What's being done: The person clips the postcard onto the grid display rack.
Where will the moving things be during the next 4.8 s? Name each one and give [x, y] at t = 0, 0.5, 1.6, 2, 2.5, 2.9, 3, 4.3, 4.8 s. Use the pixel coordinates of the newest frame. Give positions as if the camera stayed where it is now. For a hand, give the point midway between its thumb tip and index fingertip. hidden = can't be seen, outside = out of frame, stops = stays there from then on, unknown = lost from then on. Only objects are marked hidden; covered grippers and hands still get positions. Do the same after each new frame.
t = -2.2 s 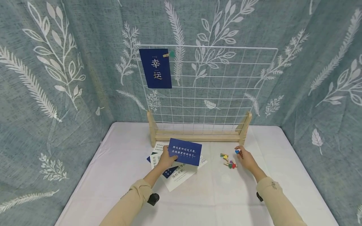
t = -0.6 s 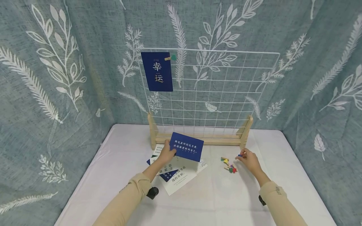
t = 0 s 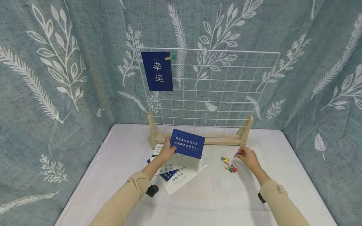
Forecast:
navy postcard with two lines of text: [187, 144] [187, 140] [195, 126] [196, 121] [197, 116] [198, 110] [197, 109] [202, 85] [199, 77]
wooden clip with blue heart: [238, 154] [236, 151] [233, 140] [230, 134] [230, 124] [231, 118] [231, 115] [227, 91] [227, 72]
left hand: [168, 141] [168, 138] [174, 126] [175, 122] [176, 116] [176, 111] [176, 109] [179, 88] [178, 82]
right hand: [229, 153] [227, 150] [224, 139] [222, 133] [224, 122] [224, 117] [224, 115] [220, 91] [220, 73]

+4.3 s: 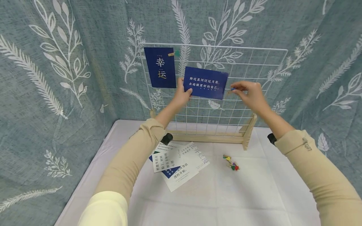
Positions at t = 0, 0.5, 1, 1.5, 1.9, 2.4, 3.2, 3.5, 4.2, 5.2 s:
navy postcard with two lines of text: [205, 83] [203, 75] stops
wooden clip with blue heart: [231, 90] [231, 70] [231, 56] [228, 56] [226, 57] [225, 60] stops
left hand: [182, 85] [181, 79] [182, 78] [181, 76] [182, 77] [182, 76] [182, 78] [180, 78] [178, 76] [176, 90]
right hand: [223, 89] [225, 71] [224, 56] [221, 56] [220, 55] [218, 57] [217, 56] [220, 54] [223, 67] [226, 93]

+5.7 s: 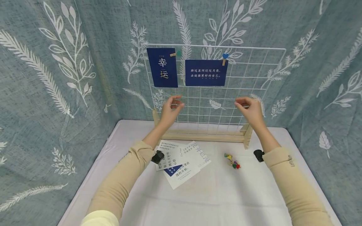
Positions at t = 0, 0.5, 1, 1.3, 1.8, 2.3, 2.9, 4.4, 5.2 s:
left hand: [176, 101] [175, 107] [171, 113] [169, 120] [165, 127] [159, 137] [155, 151] [152, 159] [146, 165]
right hand: [227, 102] [226, 109] [226, 115] [225, 119] [224, 126] [223, 135] [226, 147] [231, 160] [229, 160]

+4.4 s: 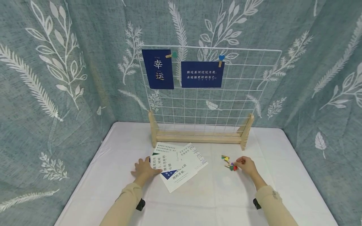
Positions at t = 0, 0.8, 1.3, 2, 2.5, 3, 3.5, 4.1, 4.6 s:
white postcard with four lines of text: [165, 163] [162, 166] [160, 166] [160, 167] [170, 167] [178, 155] [182, 156] [185, 156] [186, 155]
wooden clip with purple heart: [232, 164] [232, 164] [233, 164] [234, 164] [235, 164] [236, 163] [238, 162] [241, 157] [241, 155]
left hand: [148, 162] [142, 168] [142, 169] [143, 169] [153, 162] [162, 151] [164, 148] [171, 148] [172, 146]
right hand: [228, 161] [226, 161] [228, 163] [228, 164] [226, 163] [227, 162] [229, 160] [232, 156] [230, 153]

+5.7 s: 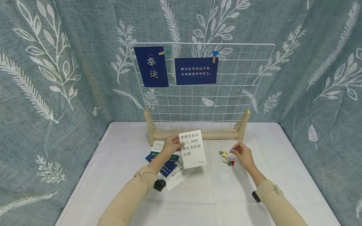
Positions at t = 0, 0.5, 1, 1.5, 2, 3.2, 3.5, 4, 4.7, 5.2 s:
white postcard with four lines of text: [192, 149] [195, 145] [201, 138] [205, 131] [208, 123] [213, 111] [216, 108] [222, 103] [228, 91] [232, 87]
wooden clip with purple heart: [231, 151] [231, 148] [230, 145] [234, 139] [238, 133] [241, 122] [242, 118] [244, 107] [253, 87] [257, 79]
left hand: [177, 140] [181, 136] [187, 130] [190, 123] [192, 115] [198, 104] [200, 102] [205, 96] [210, 84] [213, 80]
right hand: [223, 148] [223, 145] [223, 142] [227, 137] [229, 132] [233, 121] [234, 116] [237, 106] [245, 86] [250, 77]

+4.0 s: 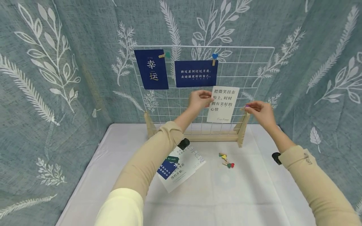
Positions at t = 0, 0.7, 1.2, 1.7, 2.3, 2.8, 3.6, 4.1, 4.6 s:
white postcard with four lines of text: [222, 104] [227, 92] [231, 88] [232, 85] [238, 78] [237, 75] [236, 71] stops
wooden clip with purple heart: [244, 109] [253, 88] [256, 80] [258, 71] [260, 60] [260, 56] [254, 55] stops
left hand: [205, 97] [210, 85] [213, 81] [214, 77] [219, 71] [219, 68] [218, 65] stops
right hand: [236, 107] [244, 87] [249, 78] [252, 70] [253, 59] [254, 55] [248, 54] stops

